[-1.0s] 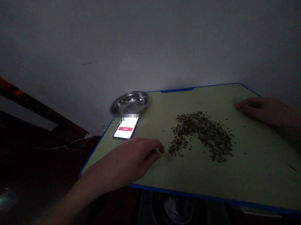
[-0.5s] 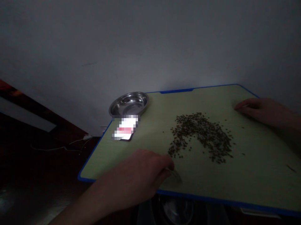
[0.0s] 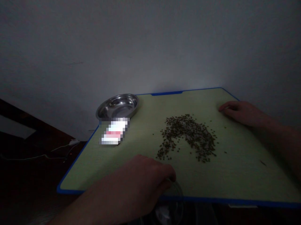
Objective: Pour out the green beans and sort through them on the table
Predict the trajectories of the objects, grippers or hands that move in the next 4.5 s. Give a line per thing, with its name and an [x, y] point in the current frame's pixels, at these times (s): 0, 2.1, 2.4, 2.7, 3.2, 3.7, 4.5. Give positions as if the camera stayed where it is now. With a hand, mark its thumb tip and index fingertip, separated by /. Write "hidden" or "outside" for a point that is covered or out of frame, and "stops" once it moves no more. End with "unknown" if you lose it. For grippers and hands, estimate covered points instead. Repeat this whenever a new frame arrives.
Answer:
clear plastic protractor: [174, 193] hidden [168, 125] [169, 135] [177, 156] [178, 159] [145, 178]
pile of green beans: [187, 134] [175, 134] [176, 136] [178, 142] [184, 140] [183, 147] [177, 151]
left hand: [168, 181]/[175, 186] [174, 111]/[173, 111] [171, 121]/[170, 123] [170, 132]/[170, 134] [178, 153]/[177, 156] [176, 159]/[176, 162] [147, 170]/[146, 177]

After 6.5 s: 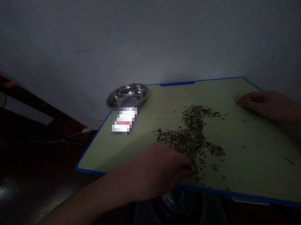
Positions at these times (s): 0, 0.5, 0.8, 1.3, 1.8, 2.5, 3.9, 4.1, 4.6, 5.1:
clear plastic protractor: [187, 179] [188, 178] [180, 167] [183, 160] [181, 124] [205, 167] [217, 169] [208, 154] [197, 120] [153, 126]
pile of green beans: [191, 139] [192, 139] [191, 138] [193, 135] [195, 132] [193, 121] [192, 120] [190, 120] [194, 119] [192, 118]
left hand: [187, 174]/[188, 179] [184, 173]/[185, 180] [180, 163]/[176, 173] [182, 157]/[181, 162] [184, 121]/[184, 123] [204, 163]/[205, 168] [218, 165]/[212, 168] [209, 150]/[207, 152] [199, 118]/[199, 120] [161, 118]/[158, 120]

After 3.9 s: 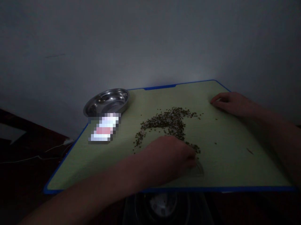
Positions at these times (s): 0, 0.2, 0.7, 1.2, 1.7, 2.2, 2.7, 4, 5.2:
clear plastic protractor: [194, 169] [187, 155] [177, 123] [133, 133] [132, 156] [147, 128] [137, 116] [163, 138] [153, 154]
left hand: [194, 165]/[190, 168] [187, 151]/[186, 154] [178, 121]/[179, 122] [140, 125]/[139, 127] [127, 142]/[131, 138] [148, 116]/[146, 113] [138, 111]/[137, 113] [162, 137]/[163, 139] [152, 154]/[151, 160]

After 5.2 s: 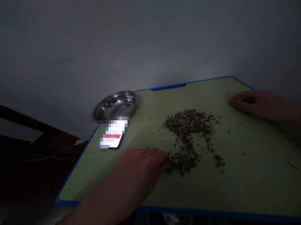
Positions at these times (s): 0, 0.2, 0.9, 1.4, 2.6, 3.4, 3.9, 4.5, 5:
clear plastic protractor: [168, 164] [169, 162] [180, 167] [175, 156] [179, 176] [172, 182] [183, 182] [189, 179] [201, 190]
left hand: [167, 165]/[166, 171] [167, 160]/[166, 164] [177, 165]/[175, 170] [176, 153]/[172, 157] [178, 177]/[174, 185] [172, 181]/[171, 185] [184, 177]/[178, 186] [187, 175]/[183, 184] [193, 183]/[194, 191]

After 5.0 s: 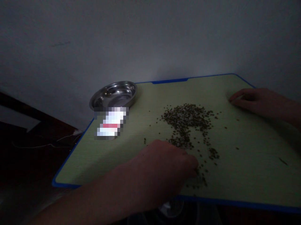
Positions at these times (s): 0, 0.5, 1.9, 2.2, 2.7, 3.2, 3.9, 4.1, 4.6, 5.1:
clear plastic protractor: [193, 179] [198, 187] [188, 161] [191, 153] [189, 149] [195, 158] [199, 152] [204, 159] [209, 176] hidden
left hand: [186, 172]/[186, 179] [189, 186]/[189, 194] [186, 157]/[180, 166] [188, 150]/[184, 156] [189, 146]/[185, 153] [190, 154]/[189, 162] [196, 147]/[190, 151] [199, 152]/[194, 157] [201, 170]/[202, 174] unknown

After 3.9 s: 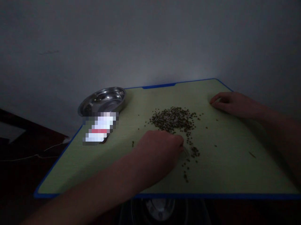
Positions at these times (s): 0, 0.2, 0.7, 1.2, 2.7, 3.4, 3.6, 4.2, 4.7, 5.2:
clear plastic protractor: [183, 153] [187, 158] [191, 174] hidden hidden hidden hidden [194, 159] [197, 158] [206, 155]
left hand: [179, 148]/[175, 152] [182, 153]/[179, 158] [184, 170]/[185, 173] unknown

